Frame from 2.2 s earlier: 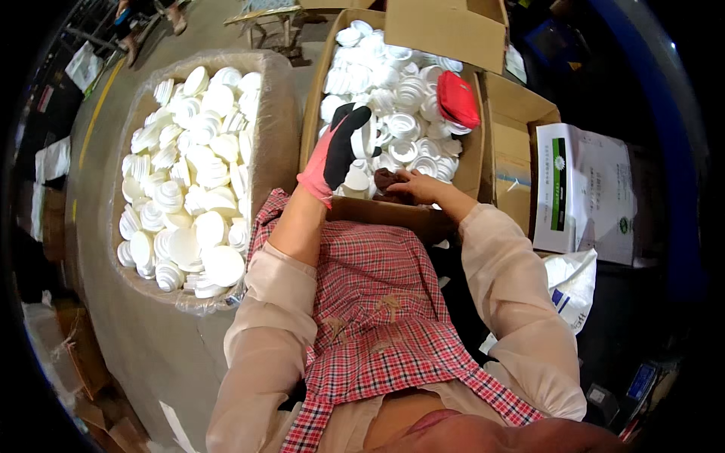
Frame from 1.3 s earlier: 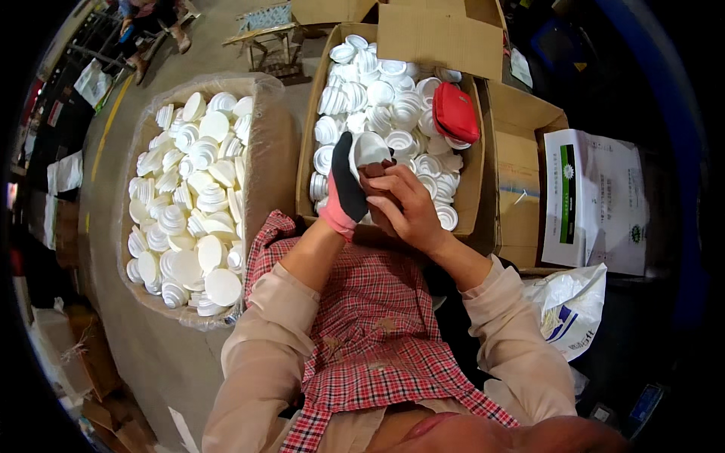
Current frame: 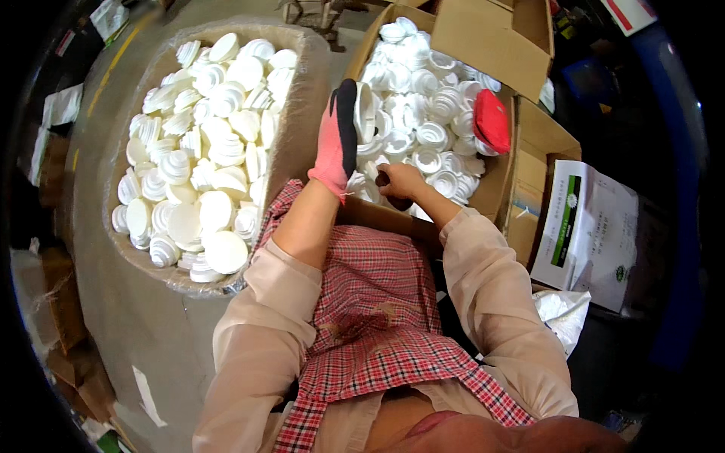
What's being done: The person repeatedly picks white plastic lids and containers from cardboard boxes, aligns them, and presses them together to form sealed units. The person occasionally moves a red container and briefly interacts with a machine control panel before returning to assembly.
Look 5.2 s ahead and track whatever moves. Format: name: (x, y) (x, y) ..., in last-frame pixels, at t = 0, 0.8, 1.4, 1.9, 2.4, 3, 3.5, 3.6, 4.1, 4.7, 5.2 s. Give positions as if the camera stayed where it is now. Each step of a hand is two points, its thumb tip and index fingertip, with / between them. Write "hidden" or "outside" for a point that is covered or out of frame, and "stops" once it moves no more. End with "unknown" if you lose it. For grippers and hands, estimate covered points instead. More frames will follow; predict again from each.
brown cloth: (391, 190) (475, 160) (463, 162) (460, 191) (458, 212) stops
white shallow round lid: (365, 113) (425, 142) (405, 136) (398, 117) (419, 139) (441, 142) hidden hidden hidden hidden hidden
white shallow round lid: hidden (432, 140) (411, 133) (403, 113) (423, 135) (450, 144) (451, 146) (451, 147) (464, 152) (445, 132) (424, 147)
white stepped plastic cap: hidden hidden hidden hidden (463, 146) (466, 151) (454, 150) (454, 150) (465, 155) (435, 128) (418, 143)
left hand: (351, 91)/(361, 89) (421, 114)/(442, 110) (398, 113)/(413, 104) (406, 112)/(403, 90) (450, 161)/(436, 116) (460, 158)/(460, 119) (459, 162)/(457, 118) (459, 163)/(458, 117) (479, 180)/(473, 118) (426, 117)/(447, 123) (411, 127)/(425, 125)
right hand: (384, 191)/(385, 173) (456, 167)/(470, 146) (457, 157)/(460, 149) (435, 180)/(441, 177) (465, 164)/(470, 119) (459, 179)/(485, 135) (456, 181)/(485, 136) (457, 182)/(484, 138) (510, 145)/(489, 127) (524, 128)/(481, 115) (420, 190)/(446, 126)

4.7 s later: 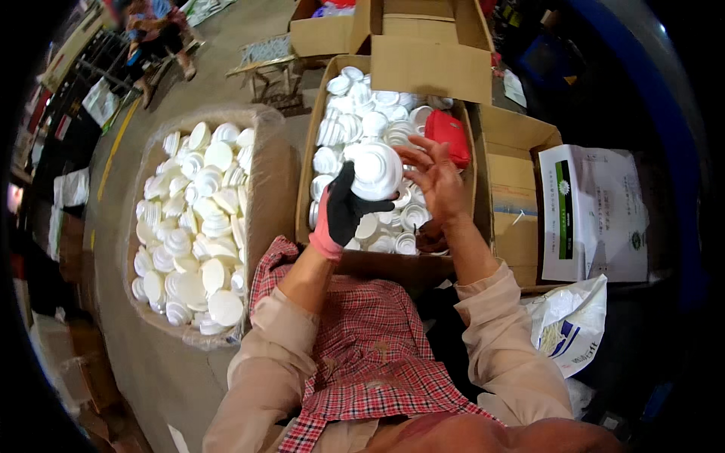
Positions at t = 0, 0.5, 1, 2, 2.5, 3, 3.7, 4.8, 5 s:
white shallow round lid: hidden hidden hidden (326, 168) (319, 170) (368, 175) (372, 183) (376, 181) (351, 177)
white shallow round lid: (373, 172) (358, 190) (358, 200) hidden hidden hidden hidden hidden hidden
white stepped plastic cap: (374, 169) (363, 187) (366, 195) (219, 222) stops
white stepped plastic cap: hidden hidden hidden (400, 171) (390, 167) (421, 168) (384, 185) (375, 177) (351, 174)
left hand: (347, 165)/(376, 163) (340, 177)/(357, 170) (348, 199)/(349, 177) (324, 178)/(325, 162) (353, 190)/(332, 155) (365, 183)/(361, 151) (359, 179)/(373, 153) (347, 168)/(376, 163) (310, 175)/(334, 158)
right hand: (449, 141)/(408, 144) (365, 229)/(370, 166) (365, 233)/(367, 172) (385, 197)/(382, 188) (408, 177)/(401, 154) (409, 197)/(423, 151) (387, 214)/(396, 166) (434, 164)/(411, 152) (405, 182)/(399, 164)

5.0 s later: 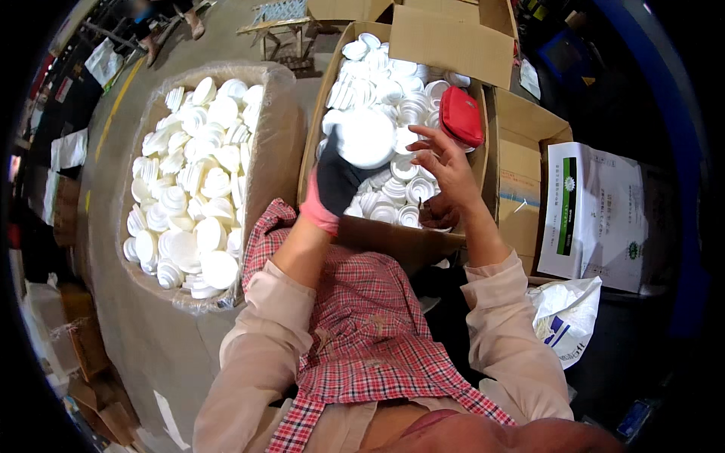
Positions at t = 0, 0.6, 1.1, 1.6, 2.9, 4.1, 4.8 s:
left hand: (322, 133)/(348, 119) (331, 131)/(351, 123) (345, 131)/(366, 128) (350, 141)/(366, 139) (319, 118)/(336, 116) (389, 148)/(397, 146) (422, 179)/(417, 167)
right hand: (421, 151)/(416, 131) (357, 181)/(354, 158) (352, 154)/(347, 142) (384, 65)/(397, 52) (389, 136)/(392, 120) (495, 252)/(492, 250) (473, 214)/(469, 206)

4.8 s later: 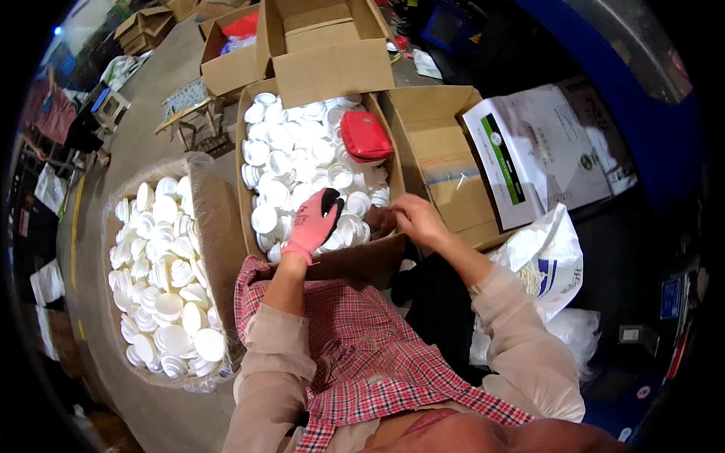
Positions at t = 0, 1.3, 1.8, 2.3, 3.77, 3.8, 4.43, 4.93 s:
red pouch: (365, 136) (379, 130) stops
white shallow round lid: hidden hidden (544, 196) (544, 196) (356, 205) (353, 205) (306, 216) (332, 204)
white shallow round lid: hidden hidden (562, 190) hidden (345, 167) (342, 168) hidden hidden
left hand: (337, 203)/(331, 195) (319, 196)/(314, 187) (336, 198)/(328, 188) (337, 206)/(331, 201) (334, 225)/(322, 179) (330, 228)/(319, 181) (311, 225)/(305, 198) (314, 209)/(306, 194)
right hand: (399, 212)/(393, 206) (392, 132)/(392, 120) (463, 210)/(462, 196) (497, 213)/(507, 201) (349, 179)/(344, 174) (344, 182)/(338, 178) (320, 190)/(320, 189) (422, 160)/(409, 156)

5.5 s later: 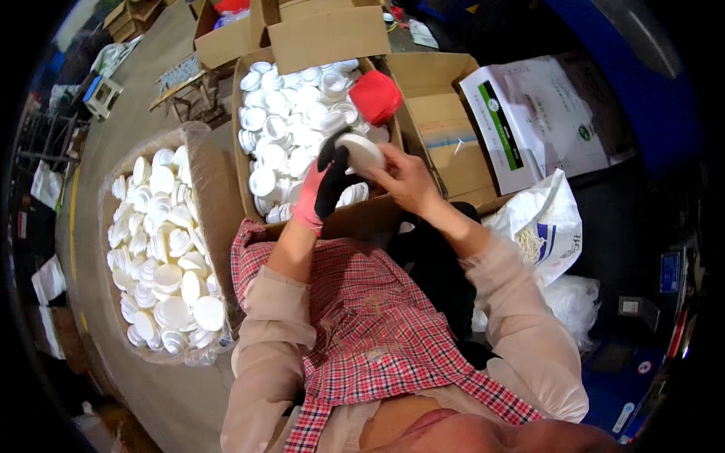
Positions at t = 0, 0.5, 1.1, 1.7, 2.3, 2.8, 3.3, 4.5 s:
brown cloth: (382, 181) (382, 181) (354, 159) (338, 154) (369, 175) (328, 163) (300, 179) (350, 177)
white shallow round lid: (360, 154) (295, 141) (344, 138) (328, 169) hidden hidden hidden hidden
white shallow round lid: hidden hidden hidden hidden hidden (325, 153) (304, 160) (312, 164)
left hand: (340, 150)/(348, 136) (271, 142)/(280, 126) (280, 139)/(304, 122) (334, 161)/(330, 140) (283, 165)/(287, 165) (286, 148)/(282, 128) (268, 153)/(286, 132) (310, 169)/(272, 137)
right hand: (371, 173)/(372, 151) (335, 145)/(332, 134) (366, 158)/(362, 144) (345, 167)/(335, 157) (375, 153)/(367, 140) (346, 161)/(321, 152) (320, 191)/(302, 180) (322, 142)/(321, 132)

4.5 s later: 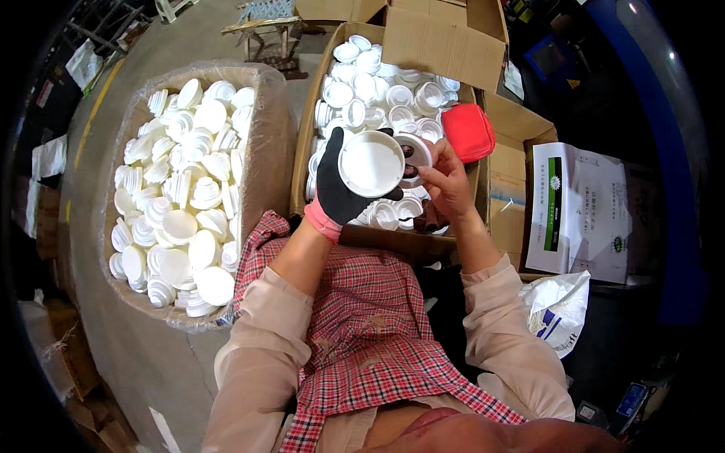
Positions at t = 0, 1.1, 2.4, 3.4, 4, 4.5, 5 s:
white shallow round lid: (372, 163) (391, 173) (404, 176) (400, 177) (360, 169) hidden hidden
white stepped plastic cap: (412, 159) (425, 179) (420, 180) (407, 176) (361, 167) (186, 159) hidden
white shallow round lid: hidden hidden hidden hidden hidden (347, 176) (335, 161)
left hand: (400, 191)/(373, 136) (410, 182)/(402, 145) (425, 198)/(413, 143) (386, 157)/(401, 154) (341, 165)/(341, 143) (302, 144)/(303, 135) (297, 135)/(352, 131)
right hand: (424, 167)/(425, 155) (410, 203)/(428, 159) (415, 200)/(426, 158) (403, 220)/(420, 152) (386, 202)/(394, 142) (358, 171)/(364, 168) (391, 205)/(388, 199)

